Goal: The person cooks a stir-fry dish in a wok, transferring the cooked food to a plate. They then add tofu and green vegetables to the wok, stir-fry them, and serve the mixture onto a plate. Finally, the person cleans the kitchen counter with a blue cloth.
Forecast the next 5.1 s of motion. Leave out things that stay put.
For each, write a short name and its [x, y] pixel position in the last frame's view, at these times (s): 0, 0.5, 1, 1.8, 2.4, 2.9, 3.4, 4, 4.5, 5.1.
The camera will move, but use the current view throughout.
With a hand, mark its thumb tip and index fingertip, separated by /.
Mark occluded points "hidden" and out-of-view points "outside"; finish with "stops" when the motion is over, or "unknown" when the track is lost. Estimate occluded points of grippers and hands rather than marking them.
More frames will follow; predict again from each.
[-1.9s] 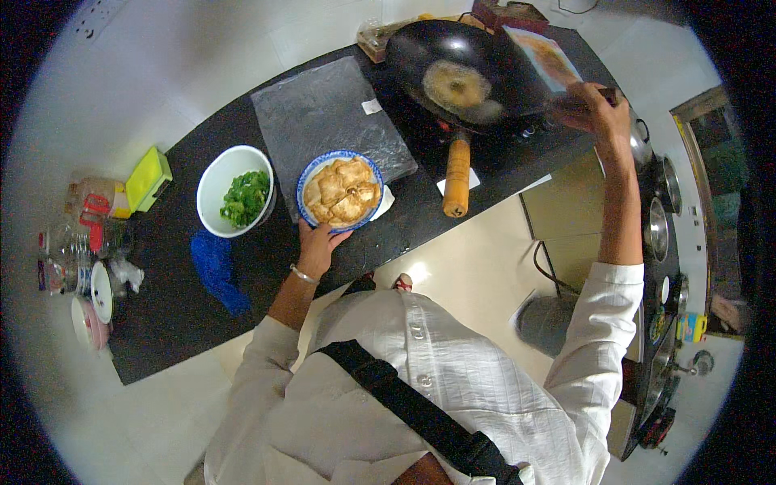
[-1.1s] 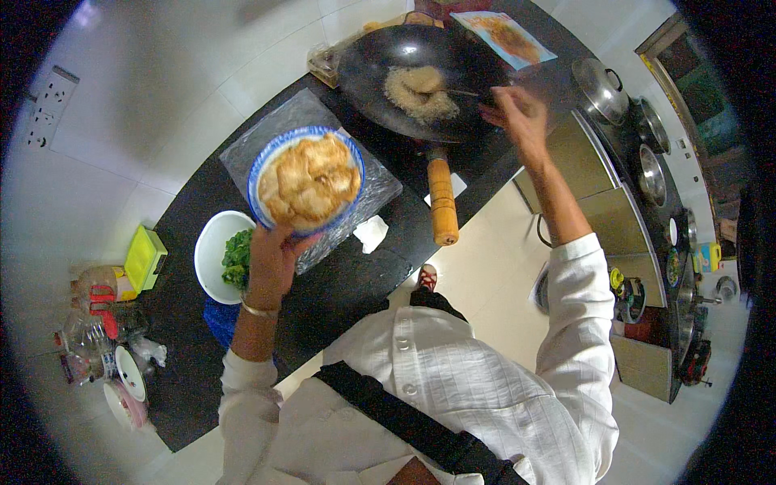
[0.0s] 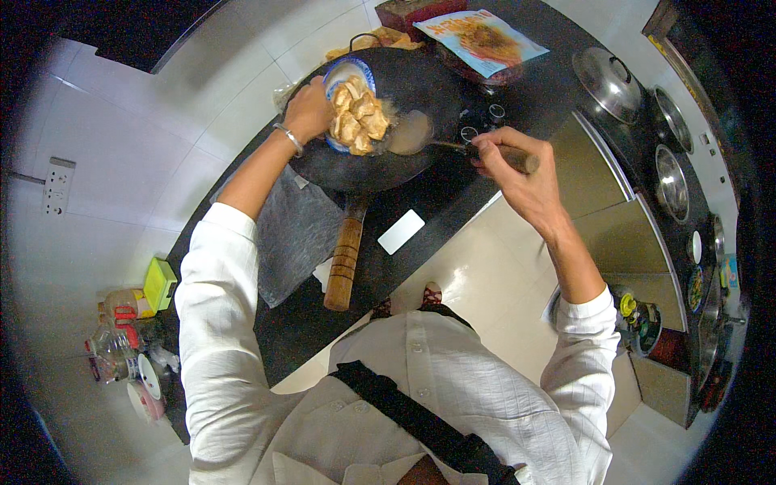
blue and white patterned plate: [349, 103] [334, 78] [235, 149] [301, 281] [293, 328] [283, 324] stops
metal spatula with wooden handle: [460, 145] [469, 125] [426, 132] [469, 133] [395, 132] [434, 114] [400, 116] [351, 158] [428, 122] [384, 119]
large white enamel bowl: [224, 289] [224, 289] [224, 289] [224, 289] [224, 289] [224, 289] [217, 290] [213, 277] stops
left hand: [323, 97]/[319, 84] [301, 91]/[302, 59] [234, 180]/[226, 162] [284, 309]/[280, 292] [274, 346]/[272, 329] [264, 342]/[262, 332] [225, 314]/[241, 316] [209, 305]/[229, 305] [212, 316]/[226, 312] [214, 321]/[226, 316]
right hand: [484, 143]/[479, 147] [488, 95]/[492, 112] [461, 131]/[451, 128] [507, 85]/[503, 96] [433, 122]/[427, 122] [465, 68]/[466, 79] [427, 116]/[421, 114] [394, 193]/[382, 183] [452, 136]/[450, 129] [419, 133]/[411, 127]

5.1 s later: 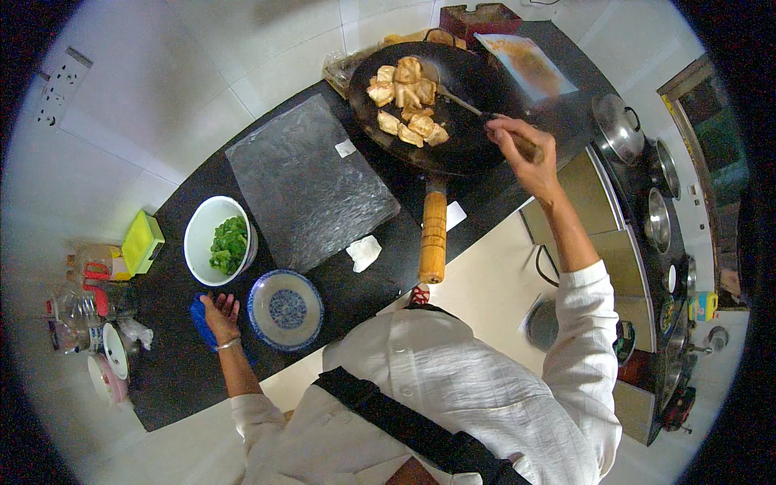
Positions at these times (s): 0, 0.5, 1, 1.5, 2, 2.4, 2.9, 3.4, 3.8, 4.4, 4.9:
metal spatula with wooden handle: [473, 110] [464, 140] [455, 133] [463, 124] [484, 162] [475, 129] [504, 150] [522, 154] [530, 144] [502, 117] [520, 131]
left hand: [201, 295]/[213, 291] [201, 292]/[212, 289] [203, 295]/[212, 291] [206, 288]/[216, 284] [208, 287]/[218, 282] [209, 280]/[219, 276] [210, 288]/[220, 283] [210, 290]/[218, 284] [210, 291]/[218, 285] [211, 280]/[217, 272] [215, 272]/[220, 266]
right hand: [503, 132]/[495, 125] [493, 178]/[484, 168] [486, 186]/[471, 173] [501, 194]/[482, 178] [514, 230]/[505, 216] [503, 193]/[485, 176] [538, 195]/[536, 181] [554, 184]/[549, 176] [547, 163]/[545, 155] [525, 161]/[519, 143] [543, 171]/[541, 159]

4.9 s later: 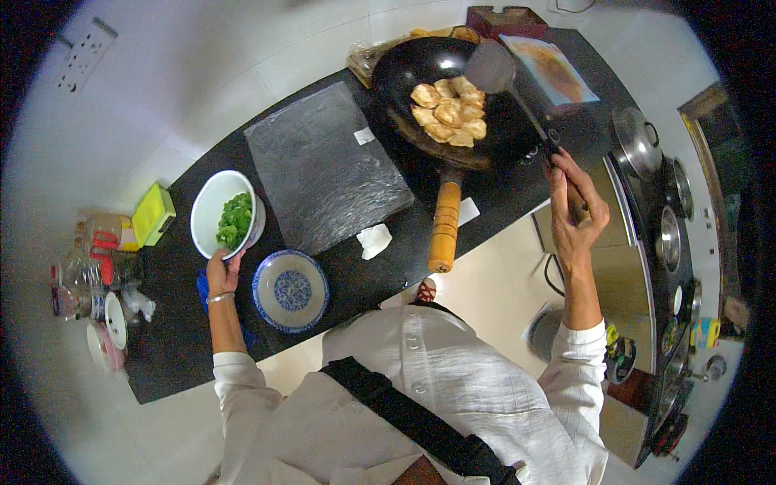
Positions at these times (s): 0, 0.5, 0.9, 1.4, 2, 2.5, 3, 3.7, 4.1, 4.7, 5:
metal spatula with wooden handle: [538, 129] [506, 147] [495, 124] [508, 130] [541, 173] [558, 190] [559, 165] [545, 167] [521, 157] [488, 147] [479, 153]
large white enamel bowl: [227, 215] [222, 200] [235, 197] [239, 175] [441, 45] [479, 33] [420, 41] [421, 39] [297, 74] [253, 126] [262, 83]
left hand: [224, 248]/[230, 242] [220, 239]/[224, 232] [230, 237]/[234, 227] [232, 220]/[230, 202] [396, 62]/[408, 13] [425, 60]/[466, 27] [387, 67]/[379, 40] [379, 68]/[374, 25] [291, 121]/[289, 106] [265, 169]/[268, 163] [257, 138]/[261, 130]
right hand: [558, 171]/[557, 158] [547, 170]/[541, 162] [514, 146]/[512, 135] [533, 154]/[531, 144] [565, 225]/[568, 214] [578, 240]/[583, 229] [586, 233]/[588, 219] [580, 211]/[576, 201] [584, 174]/[573, 179] [530, 174]/[523, 171] [510, 216]/[522, 197]

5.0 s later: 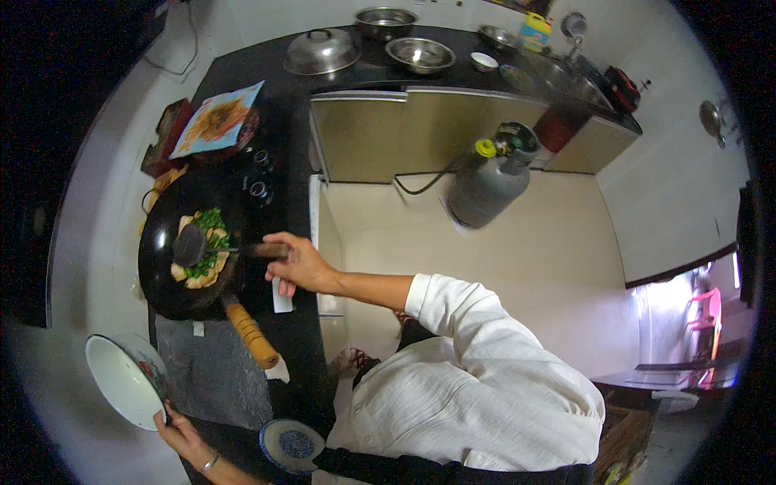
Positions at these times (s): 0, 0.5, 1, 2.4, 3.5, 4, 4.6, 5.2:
metal spatula with wooden handle: [235, 250] hidden hidden hidden [219, 248] stops
large white enamel bowl: [129, 380] [218, 185] [476, 35] [476, 33] [457, 35] stops
blue-rimmed plate of meat and green pepper stir-fry: [518, 79] [518, 79] [518, 79] [518, 79] [518, 79] [518, 79] [518, 79] [502, 75]
left hand: [165, 407]/[162, 400] [256, 290]/[246, 276] [458, 56]/[449, 52] [466, 40]/[456, 41] [421, 265]/[426, 275] [379, 334]/[370, 328] [388, 260]/[379, 257] [423, 187]/[416, 185]
right hand: [274, 264]/[268, 241] [454, 227]/[443, 224] [533, 200]/[525, 198] [533, 164]/[529, 164] [467, 231]/[461, 237] [409, 283]/[403, 288] [508, 103]/[504, 105] [510, 87]/[508, 88]

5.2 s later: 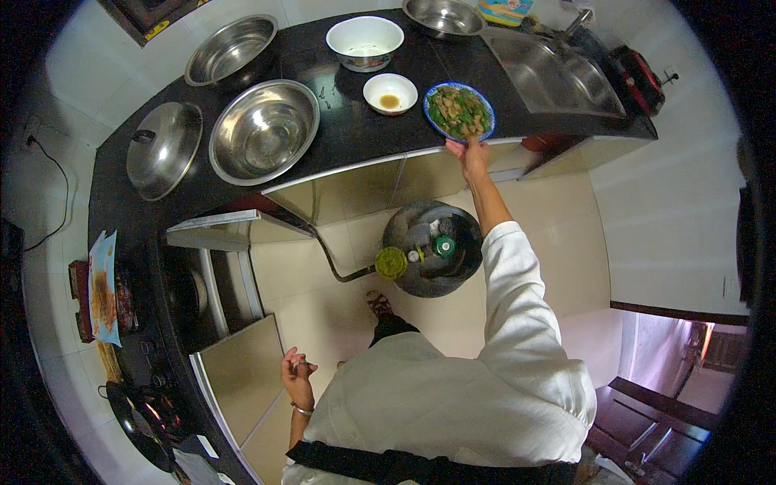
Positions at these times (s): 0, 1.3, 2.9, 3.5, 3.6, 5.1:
metal spatula with wooden handle: [158, 443] [158, 443] [138, 452] [160, 472] [160, 471] [148, 460]
blue-rimmed plate of meat and green pepper stir-fry: [458, 113] [206, 426] [148, 474] [146, 470] [146, 470] [136, 462]
left hand: [302, 360]/[296, 350] [213, 435]/[215, 415] [161, 484]/[158, 471] [156, 481]/[153, 470] [156, 481]/[153, 470] [142, 474]/[145, 466]
right hand: [470, 135]/[467, 133] [229, 378]/[221, 371] [150, 450]/[144, 444] [175, 469]/[171, 466] [176, 469]/[171, 465] [160, 456]/[156, 454]

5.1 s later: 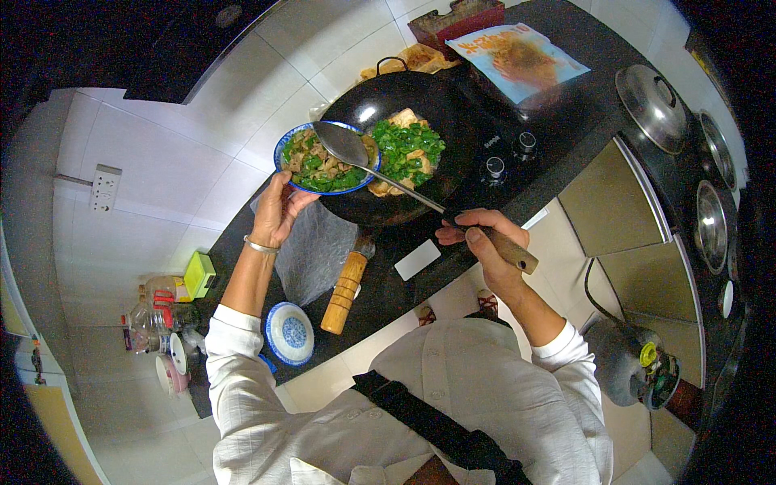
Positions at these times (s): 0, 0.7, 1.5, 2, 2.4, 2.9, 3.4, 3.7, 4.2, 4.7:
metal spatula with wooden handle: [427, 201] [428, 201] [429, 202] [428, 202] [427, 203] [437, 172] [426, 180] [436, 159] [429, 171] [442, 170]
blue-rimmed plate of meat and green pepper stir-fry: [326, 158] [326, 157] [325, 157] [324, 157] [321, 160] [327, 161] [319, 168] [322, 166] [324, 176] [317, 182]
left hand: [287, 171]/[302, 171] [286, 169]/[300, 167] [285, 169]/[300, 170] [284, 170]/[298, 170] [280, 173]/[295, 175] [296, 197]/[311, 185] [289, 203]/[306, 191] [298, 198]/[314, 186] [299, 211]/[313, 203] [289, 218]/[300, 206]
right hand: [472, 231]/[461, 219] [473, 229]/[463, 219] [475, 230]/[465, 219] [472, 229]/[462, 218] [470, 229]/[461, 220] [521, 215]/[500, 192] [515, 199]/[493, 187] [552, 194]/[528, 170] [526, 185]/[503, 168] [505, 185]/[485, 176]

